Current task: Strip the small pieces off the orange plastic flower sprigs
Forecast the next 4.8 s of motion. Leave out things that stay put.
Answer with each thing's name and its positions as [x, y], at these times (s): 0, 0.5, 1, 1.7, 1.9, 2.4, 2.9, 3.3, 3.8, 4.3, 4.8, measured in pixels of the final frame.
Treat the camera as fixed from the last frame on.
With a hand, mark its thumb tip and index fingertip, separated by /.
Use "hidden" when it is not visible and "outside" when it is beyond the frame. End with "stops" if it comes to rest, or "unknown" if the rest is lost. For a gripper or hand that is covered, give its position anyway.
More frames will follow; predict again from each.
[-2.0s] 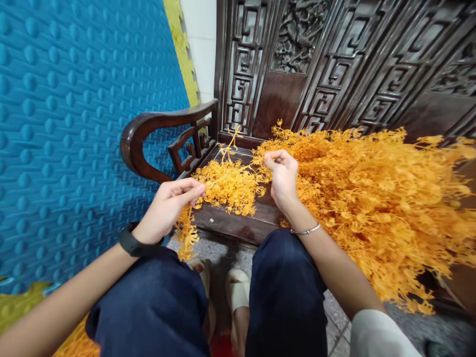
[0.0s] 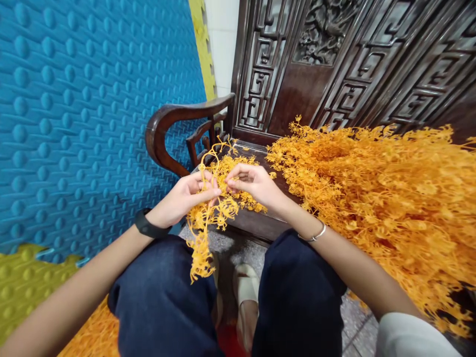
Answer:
orange plastic flower sprig: [206, 206] [192, 189] [198, 186] [206, 198] [207, 197] [197, 190] [196, 195] [200, 188] [207, 190] [192, 191] [196, 188]
left hand: [225, 192]/[217, 187] [202, 181]/[203, 182] [213, 181]/[215, 189] [228, 196]/[223, 191] [229, 196]/[227, 203] [219, 192]/[216, 199] [219, 196]/[216, 201] [224, 193]/[224, 196] [232, 198]/[220, 205] [219, 200]/[207, 207] [222, 190]/[218, 201]
right hand: [223, 185]/[229, 183] [268, 160]/[269, 160] [239, 171]/[233, 171] [225, 189]/[230, 191] [225, 187]/[232, 191] [262, 161]/[264, 165] [254, 175]/[254, 153] [224, 205]/[226, 201] [227, 196]/[236, 196] [263, 167]/[263, 168] [244, 183]/[240, 175]

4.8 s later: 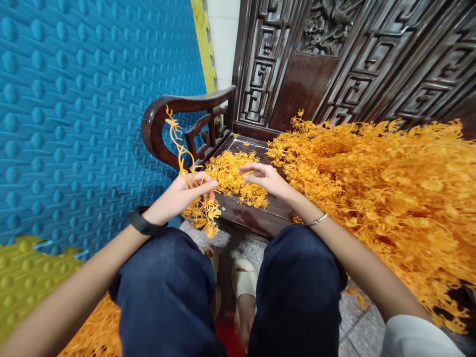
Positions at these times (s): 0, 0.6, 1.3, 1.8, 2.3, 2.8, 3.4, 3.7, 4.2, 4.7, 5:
orange plastic flower sprig: [193, 181] [200, 180] [199, 178] [201, 179] [199, 179] [205, 183] [197, 181] [192, 174] [188, 176] [196, 176] [202, 183]
left hand: [220, 184]/[215, 195] [225, 180]/[221, 190] [227, 172]/[224, 177] [229, 183]/[223, 181] [229, 182]/[227, 182] [232, 189]/[228, 191] [227, 179]/[224, 181] [224, 172]/[220, 176] [215, 168]/[213, 171] [226, 177]/[222, 174] [232, 190]/[229, 191]
right hand: [243, 178]/[239, 170] [227, 192]/[226, 192] [222, 192]/[231, 199] [226, 189]/[229, 193] [228, 186]/[233, 187] [226, 191]/[234, 185] [226, 186]/[232, 186] [223, 192]/[235, 195] [252, 168]/[247, 158] [221, 193]/[227, 198] [230, 196]/[239, 199]

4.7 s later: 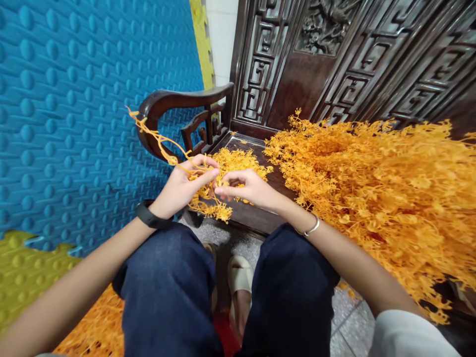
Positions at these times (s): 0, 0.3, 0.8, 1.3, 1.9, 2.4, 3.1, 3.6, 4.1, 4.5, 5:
orange plastic flower sprig: [191, 172] [198, 179] [169, 179] [171, 177] [184, 174] [182, 170] [183, 172] [195, 171] [206, 159] [211, 156] [206, 156]
left hand: [221, 173]/[218, 170] [228, 186]/[225, 188] [205, 183]/[203, 183] [207, 184]/[205, 185] [217, 178]/[216, 182] [199, 157]/[212, 153] [216, 170]/[219, 165] [224, 170]/[219, 186] [232, 161]/[231, 170] [229, 155]/[232, 159] [225, 155]/[225, 157]
right hand: [216, 189]/[223, 195] [225, 193]/[235, 196] [261, 166]/[262, 169] [251, 160]/[248, 153] [245, 154]/[244, 151] [217, 171]/[225, 179] [210, 178]/[223, 176] [228, 154]/[236, 159] [234, 140]/[243, 147] [235, 136]/[240, 142] [230, 138]/[235, 142]

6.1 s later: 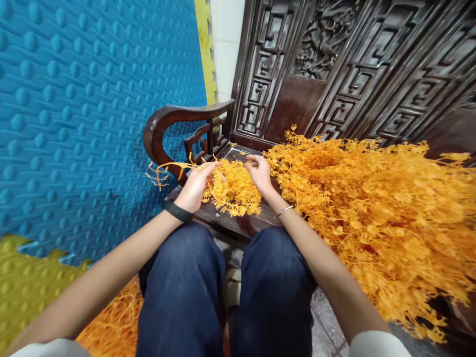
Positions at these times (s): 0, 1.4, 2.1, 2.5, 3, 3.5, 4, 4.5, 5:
orange plastic flower sprig: [199, 170] [216, 165] [204, 166] [203, 166] [204, 166] [209, 174] [205, 181] [215, 181] [210, 175]
left hand: [217, 165]/[226, 165] [242, 166]/[242, 166] [232, 167]/[233, 170] [229, 167]/[231, 169] [230, 166]/[231, 169] [241, 183]/[244, 167] [239, 194]/[239, 180] [237, 193]/[237, 183] [237, 184]/[234, 176]
right hand: [245, 165]/[244, 160] [249, 175]/[247, 180] [250, 174]/[250, 181] [250, 175]/[250, 182] [249, 175]/[249, 180] [238, 187]/[238, 179] [235, 186]/[244, 181] [235, 185]/[243, 184] [247, 165]/[252, 168]

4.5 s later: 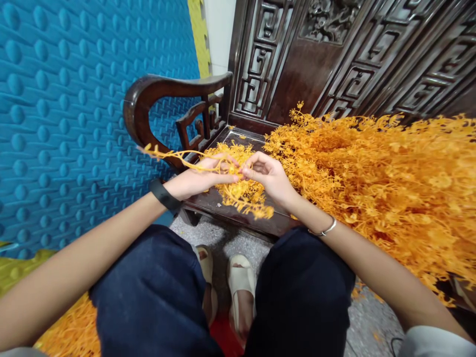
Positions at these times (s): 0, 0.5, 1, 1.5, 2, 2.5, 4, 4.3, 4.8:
orange plastic flower sprig: [216, 169] [209, 161] [189, 170] [196, 174] [200, 173] [199, 184] [183, 164] [191, 164] [198, 164]
left hand: [241, 181]/[241, 169] [241, 171]/[237, 162] [212, 177]/[218, 160] [220, 182]/[225, 164] [220, 169]/[226, 154] [224, 171]/[229, 178] [198, 145]/[205, 148] [211, 152]/[217, 154] [218, 157]/[220, 150]
right hand: [239, 172]/[248, 171] [251, 148]/[257, 152] [247, 155]/[252, 148] [223, 180]/[214, 180] [226, 173]/[225, 164] [230, 168]/[239, 165] [234, 163]/[240, 159] [240, 160]/[241, 150] [220, 192]/[223, 184]

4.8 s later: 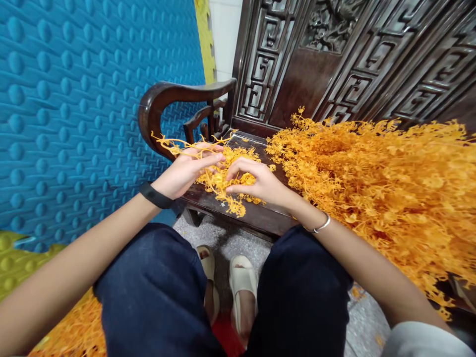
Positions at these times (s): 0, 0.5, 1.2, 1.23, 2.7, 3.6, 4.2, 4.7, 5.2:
orange plastic flower sprig: [206, 164] [217, 164] [214, 160] [215, 160] [204, 153] [191, 151] [210, 160] [219, 155] [224, 149]
left hand: [225, 157]/[226, 151] [232, 178]/[234, 157] [240, 179]/[237, 172] [241, 181]/[238, 175] [233, 175]/[224, 172] [223, 159]/[213, 155] [239, 176]/[234, 181] [241, 174]/[235, 183] [250, 164]/[243, 174]
right hand: [226, 190]/[229, 183] [231, 176]/[239, 174] [234, 169]/[233, 156] [234, 168]/[233, 157] [247, 159]/[249, 149] [238, 172]/[233, 163] [239, 159]/[238, 162] [249, 150]/[252, 160] [254, 139]/[252, 146]

